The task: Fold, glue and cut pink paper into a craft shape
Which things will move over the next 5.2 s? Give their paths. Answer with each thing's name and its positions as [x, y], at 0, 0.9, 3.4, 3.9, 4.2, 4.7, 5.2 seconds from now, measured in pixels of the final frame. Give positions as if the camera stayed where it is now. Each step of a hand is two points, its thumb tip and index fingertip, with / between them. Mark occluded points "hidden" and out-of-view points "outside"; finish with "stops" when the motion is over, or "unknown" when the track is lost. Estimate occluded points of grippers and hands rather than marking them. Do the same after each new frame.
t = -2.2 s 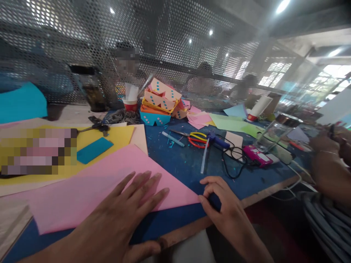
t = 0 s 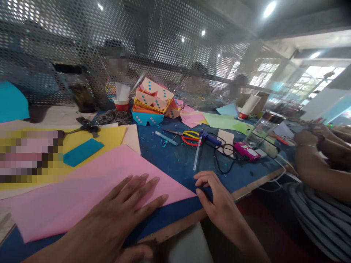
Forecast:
pink paper sheet: [104, 186] [102, 186] [114, 191] [112, 189] [120, 190] [108, 195] [113, 181]
right hand: [202, 188]/[199, 187] [168, 242]/[169, 200] [195, 215]/[186, 200] [202, 209]/[190, 199] [203, 203]/[193, 193] [173, 203]/[169, 203] [159, 203]/[152, 201]

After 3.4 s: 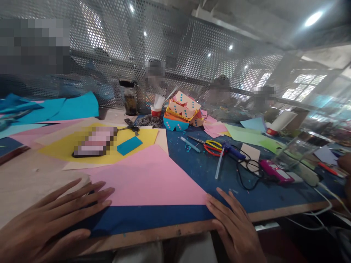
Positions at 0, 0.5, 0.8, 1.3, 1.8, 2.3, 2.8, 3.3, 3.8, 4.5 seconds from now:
pink paper sheet: [148, 180] [146, 178] [152, 180] [150, 180] [149, 171] stops
right hand: [215, 221]/[207, 204] [222, 218]/[211, 204] [224, 212]/[215, 199] [196, 202]/[194, 201] [181, 201]/[176, 196] [194, 199]/[185, 194] [207, 196]/[198, 190] [221, 191]/[215, 187] [216, 196]/[207, 194] [211, 199]/[202, 200]

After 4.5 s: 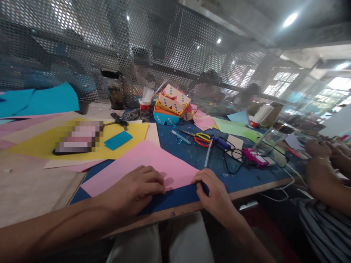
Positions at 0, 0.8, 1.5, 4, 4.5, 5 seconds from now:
pink paper sheet: [143, 165] [145, 170] [144, 173] [121, 207] [127, 217] [155, 220]
left hand: [152, 188]/[167, 195] [138, 195]/[151, 198] [113, 200]/[132, 201] [75, 223]/[90, 204] outside/[87, 227] [113, 175]/[128, 162]
right hand: [201, 184]/[193, 185] [200, 183]/[193, 185] [201, 184]/[193, 185] [169, 213]/[168, 194] [159, 238]/[145, 238] [199, 213]/[191, 229]

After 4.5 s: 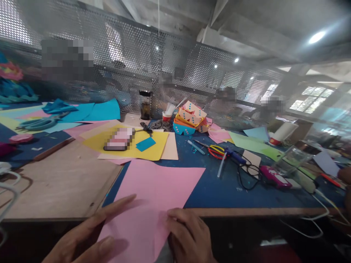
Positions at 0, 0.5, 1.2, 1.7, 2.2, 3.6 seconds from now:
pink paper sheet: [149, 206] [174, 209] [179, 174] [178, 181] [177, 186] [177, 190]
left hand: [103, 249]/[118, 209] [146, 168]/[153, 162] [170, 150]/[167, 148] [166, 164]/[166, 162] [151, 190]/[163, 182] [146, 196]/[154, 186]
right hand: [176, 225]/[165, 222] [211, 208]/[204, 214] [209, 171]/[204, 164] [212, 195]/[199, 183] [209, 200]/[203, 189] [217, 198]/[209, 191]

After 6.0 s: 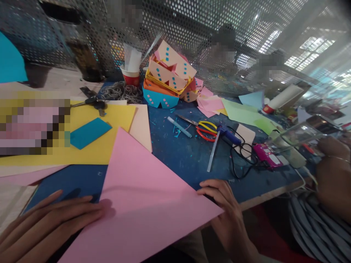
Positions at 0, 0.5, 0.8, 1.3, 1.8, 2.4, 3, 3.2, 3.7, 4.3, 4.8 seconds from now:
pink paper sheet: [143, 201] [140, 197] [141, 188] [147, 209] [149, 211] [147, 212] [147, 215] [147, 212] [149, 204] [144, 181] [145, 179]
right hand: [207, 198]/[199, 193] [204, 194]/[199, 193] [200, 192]/[200, 193] [208, 201]/[200, 194] [209, 202]/[200, 195] [208, 204]/[199, 198] [207, 204]/[200, 198] [206, 204]/[200, 197] [206, 199]/[200, 195] [200, 190]/[200, 191] [199, 188]/[200, 192]

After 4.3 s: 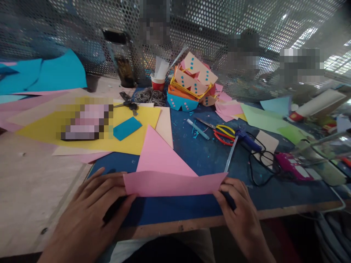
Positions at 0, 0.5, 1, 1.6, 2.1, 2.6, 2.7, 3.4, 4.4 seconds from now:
left hand: [131, 199]/[130, 195] [137, 193]/[130, 193] [135, 191]/[132, 192] [134, 189]/[140, 177] [139, 197]/[152, 188] [149, 224]/[157, 193] [149, 225]/[158, 193] [166, 243]/[167, 195] [173, 239]/[171, 196]
right hand: [216, 190]/[216, 190] [215, 187]/[216, 192] [215, 186]/[216, 192] [214, 186]/[216, 192] [214, 186]/[216, 192] [214, 186]/[217, 192] [215, 186]/[217, 191] [216, 187]/[214, 185] [179, 190]/[173, 184]

